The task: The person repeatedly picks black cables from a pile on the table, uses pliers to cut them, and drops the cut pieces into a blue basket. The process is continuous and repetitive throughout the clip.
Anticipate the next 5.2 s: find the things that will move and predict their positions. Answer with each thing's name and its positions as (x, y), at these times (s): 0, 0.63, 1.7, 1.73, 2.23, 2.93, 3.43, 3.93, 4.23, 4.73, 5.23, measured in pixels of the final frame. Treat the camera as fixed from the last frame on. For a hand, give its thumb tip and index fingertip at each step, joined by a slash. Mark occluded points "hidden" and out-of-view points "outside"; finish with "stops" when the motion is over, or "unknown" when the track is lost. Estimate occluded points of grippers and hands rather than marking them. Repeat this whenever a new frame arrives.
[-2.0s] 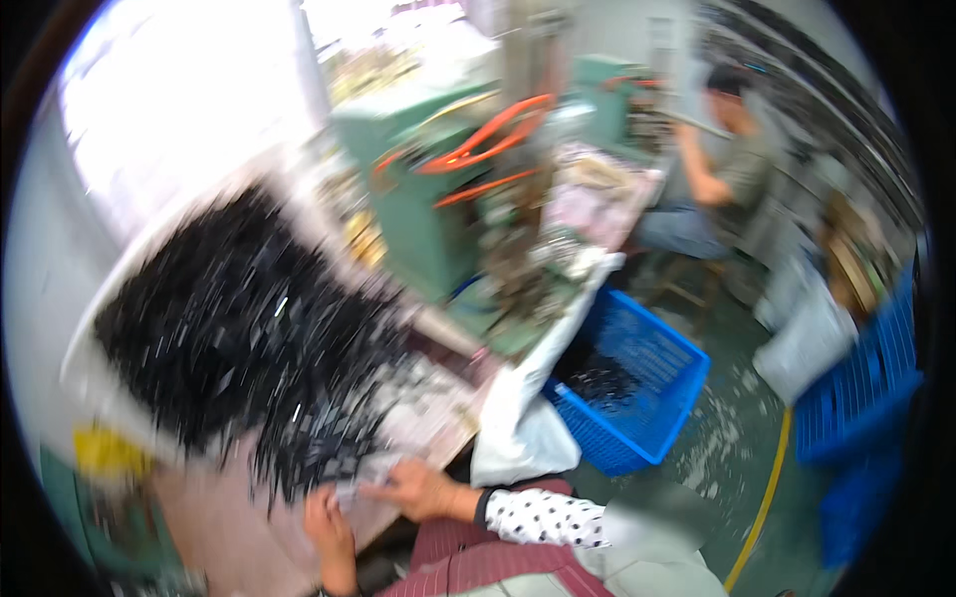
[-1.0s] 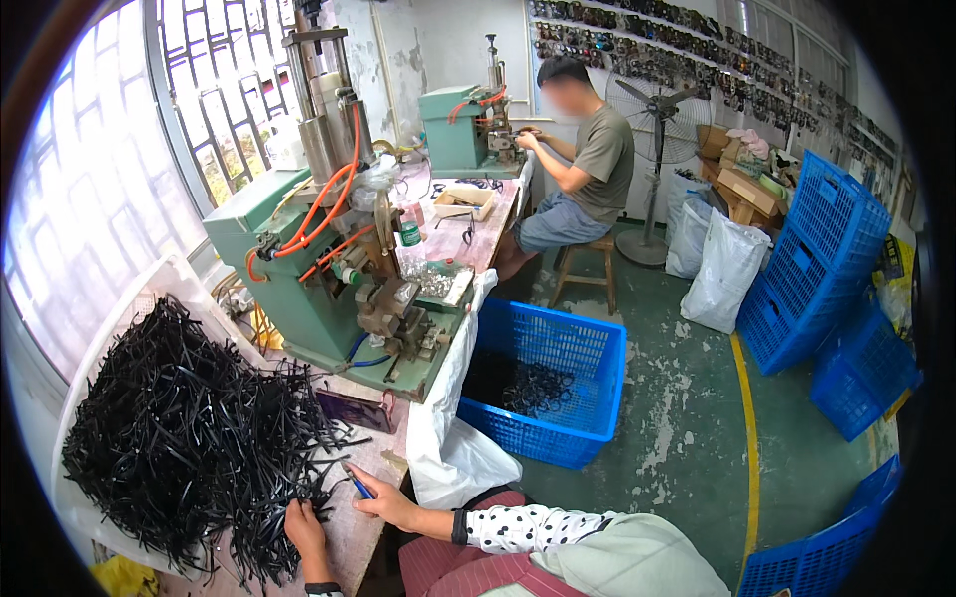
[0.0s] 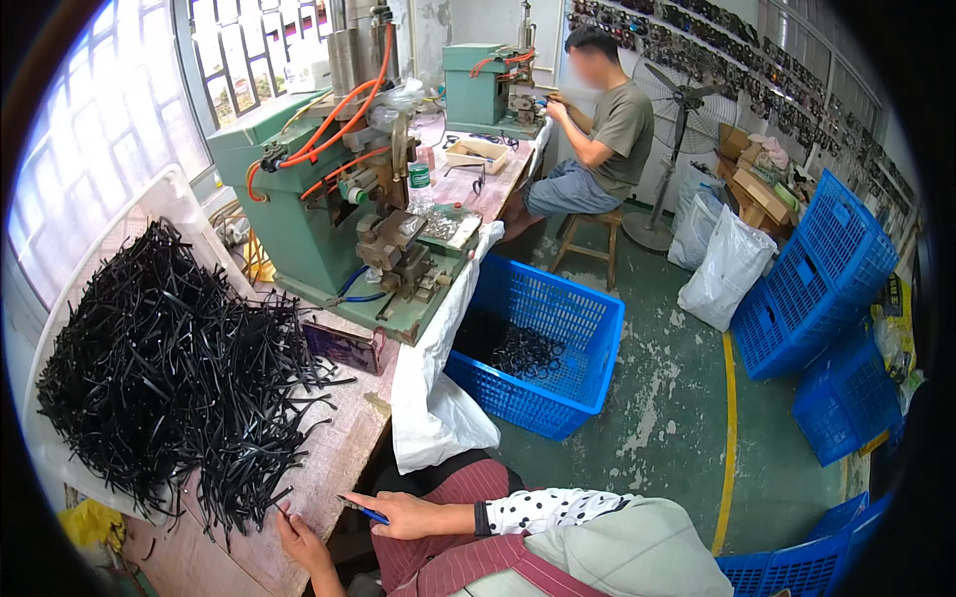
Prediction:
blue-handled cutting pliers: (367, 512) (361, 504) (340, 532) (340, 533) (348, 499) (358, 479) (364, 500) (346, 540) (344, 537) (345, 536) (354, 528)
bunch of black eyeglass temple arms: (279, 509) (290, 513) (275, 548) (277, 548) (285, 517) (235, 444) (290, 519) (281, 525) (280, 523) (266, 546) (277, 536)
left hand: (289, 516)/(286, 508) (271, 503)/(282, 495) (284, 540)/(277, 524) (288, 539)/(279, 524) (286, 513)/(285, 506) (239, 450)/(239, 442) (288, 517)/(278, 510) (266, 507)/(284, 508) (266, 507)/(289, 509) (272, 538)/(289, 531) (265, 524)/(285, 519)
right hand: (376, 529)/(344, 489) (381, 522)/(341, 485) (371, 548)/(319, 516) (371, 548)/(319, 517) (356, 512)/(322, 467) (360, 518)/(348, 465) (364, 518)/(361, 505) (387, 552)/(335, 519) (386, 546)/(334, 515) (387, 559)/(340, 517) (394, 555)/(354, 513)

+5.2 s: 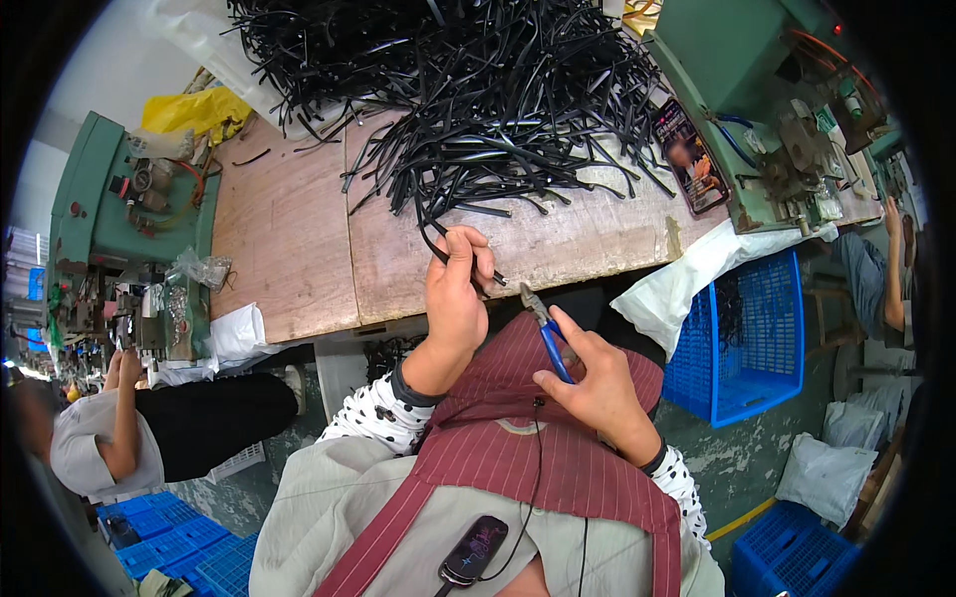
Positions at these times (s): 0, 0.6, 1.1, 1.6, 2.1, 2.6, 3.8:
blue-handled cutting pliers: (547, 328) (690, 292) (622, 308) (581, 261) (603, 222) (603, 222) (573, 244)
bunch of black eyeglass temple arms: (451, 254) (575, 289) (532, 291) (388, 265) (571, 262) (506, 243) (506, 160)
left hand: (454, 230)/(481, 245) (597, 326)/(598, 301) (563, 332)/(555, 322) (444, 283)/(442, 280) (586, 274)/(588, 295) (530, 236)/(536, 241) (516, 163)/(511, 144)
right hand: (539, 383)/(555, 308) (720, 331)/(659, 285) (618, 378)/(578, 308) (570, 314)/(579, 256) (581, 326)/(603, 283) (810, 214)/(816, 212) (567, 288)/(587, 223)

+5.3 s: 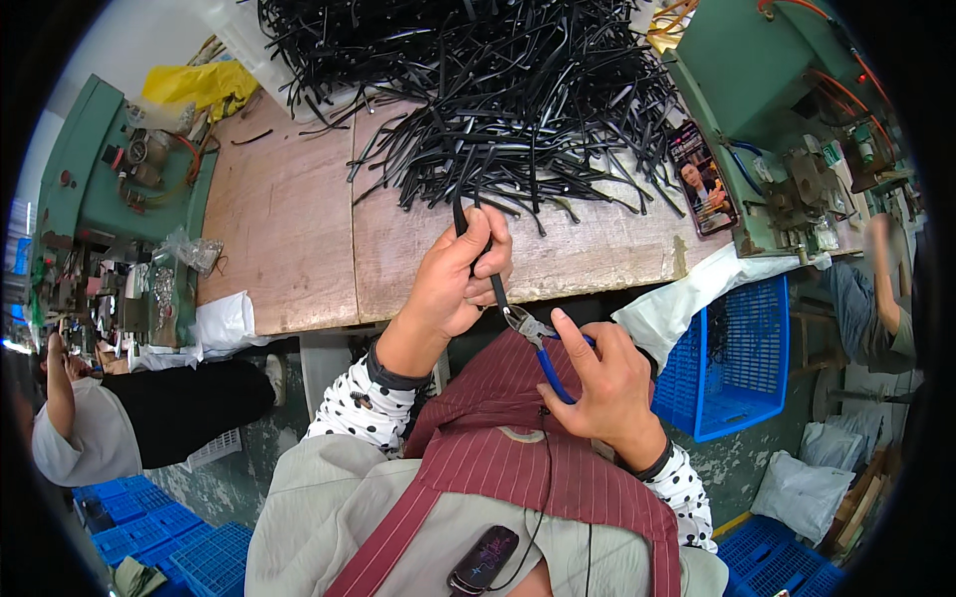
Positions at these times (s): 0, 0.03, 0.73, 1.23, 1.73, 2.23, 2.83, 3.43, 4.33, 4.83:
blue-handled cutting pliers: (541, 343) (539, 345) (545, 337) (546, 331) (566, 351) (569, 331) (554, 337) (549, 331) (568, 338) (545, 347)
bunch of black eyeglass temple arms: (475, 242) (473, 244) (436, 277) (451, 249) (536, 163) (525, 190) (504, 241) (459, 281) (479, 175) (477, 246)
left hand: (470, 208)/(499, 233) (471, 207)/(500, 234) (443, 268)/(476, 268) (448, 224)/(473, 235) (546, 164)/(530, 157) (483, 200)/(498, 215) (511, 211)/(540, 245) (489, 278)/(505, 272) (491, 183)/(486, 173) (480, 219)/(505, 240)
right hand: (552, 384)/(557, 312) (552, 384)/(557, 313) (540, 392)/(559, 311) (538, 386)/(555, 312) (545, 395)/(574, 324) (547, 371)/(576, 308) (563, 379)/(574, 304) (543, 388)/(561, 308) (547, 387)/(576, 318) (546, 390)/(562, 317)

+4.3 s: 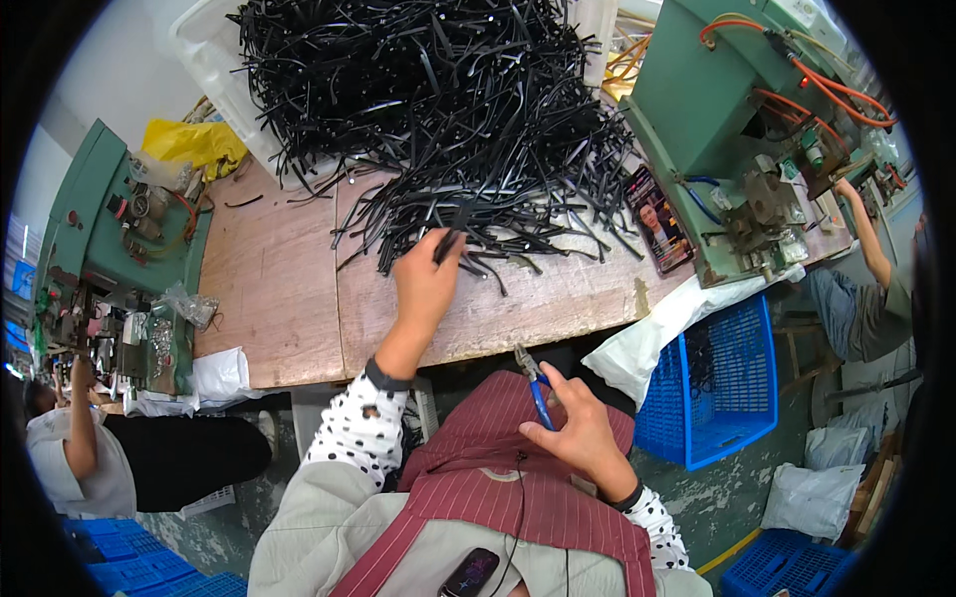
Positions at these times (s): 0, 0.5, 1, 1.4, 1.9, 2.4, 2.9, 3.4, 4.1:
blue-handled cutting pliers: (536, 384) (512, 392) (510, 391) (514, 381) (521, 377) (499, 383) (524, 387) (514, 381) (509, 386)
bunch of black eyeglass temple arms: (448, 240) (445, 306) (458, 299) (428, 337) (431, 288) (439, 209) (424, 280) (434, 290) (457, 295)
left hand: (459, 247)/(454, 238) (447, 282)/(470, 299) (456, 282)/(478, 304) (458, 342)/(464, 325) (445, 270)/(451, 263) (428, 225)/(441, 209) (433, 281)/(426, 270) (439, 264)/(463, 290) (461, 277)/(481, 308)
right hand: (521, 430)/(543, 364) (518, 432)/(524, 364) (527, 429)/(524, 363) (514, 436)/(522, 361) (516, 430)/(527, 361) (499, 430)/(513, 365) (509, 433)/(530, 366) (518, 422)/(527, 352) (523, 424)/(522, 355)

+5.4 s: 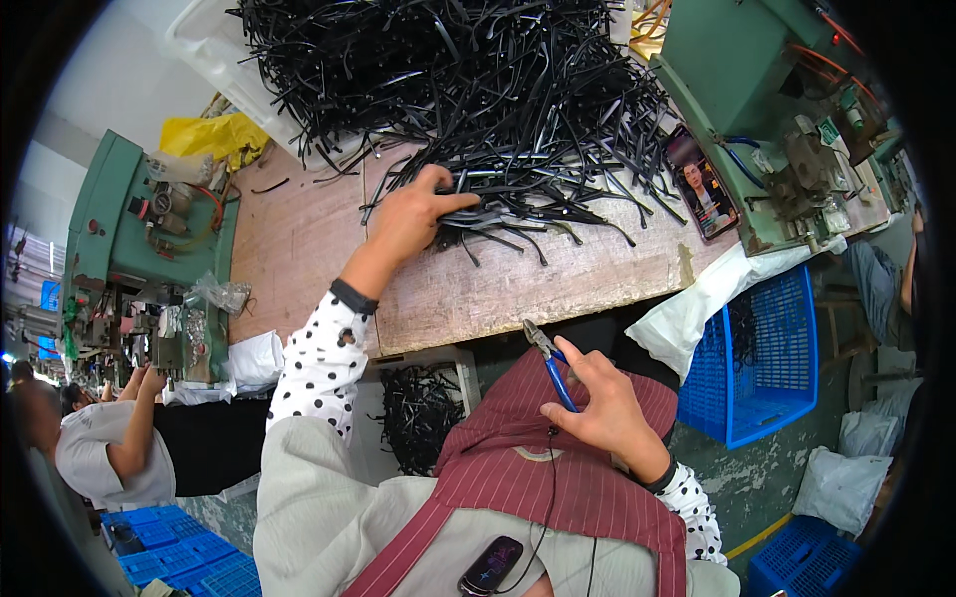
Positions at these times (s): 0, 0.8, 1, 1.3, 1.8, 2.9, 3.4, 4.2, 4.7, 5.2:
bunch of black eyeglass temple arms: (442, 209) (477, 281) (483, 281) (469, 281) (443, 315) (424, 199) (436, 164) (471, 271) (482, 263) (485, 258)
left hand: (437, 210)/(470, 200) (467, 252)/(492, 280) (476, 256)/(499, 286) (465, 264)/(490, 293) (468, 324)/(484, 316) (445, 205)/(433, 208) (441, 175)/(437, 170) (490, 272)/(485, 271) (485, 236)/(510, 265) (490, 247)/(512, 281)
right hand: (546, 411)/(560, 338) (557, 407)/(562, 334) (558, 406)/(559, 335) (559, 409)/(559, 338) (542, 420)/(548, 345) (547, 409)/(567, 341) (544, 420)/(563, 347) (550, 406)/(572, 332) (568, 400)/(575, 324) (573, 397)/(570, 327)

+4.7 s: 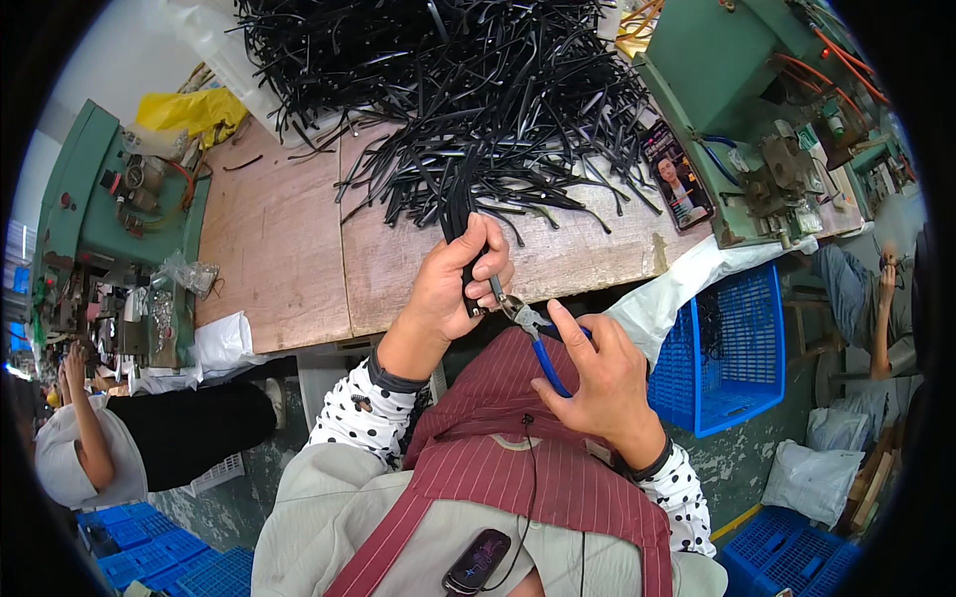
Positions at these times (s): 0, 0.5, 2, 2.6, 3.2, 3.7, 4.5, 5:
bunch of black eyeglass temple arms: (463, 239) (467, 233) (465, 180) (427, 197) (454, 248) (419, 265) (459, 172) (407, 218)
left hand: (467, 212)/(492, 242) (472, 222)/(494, 257) (459, 182)/(460, 174) (438, 213)/(437, 197) (449, 224)/(474, 261) (436, 273)/(465, 276) (465, 180)/(445, 170) (424, 225)/(419, 224)
right hand: (545, 381)/(556, 302) (550, 377)/(550, 305) (534, 392)/(551, 320) (530, 389)/(550, 316) (535, 384)/(537, 309) (527, 394)/(535, 314) (521, 393)/(538, 319) (524, 387)/(543, 310)

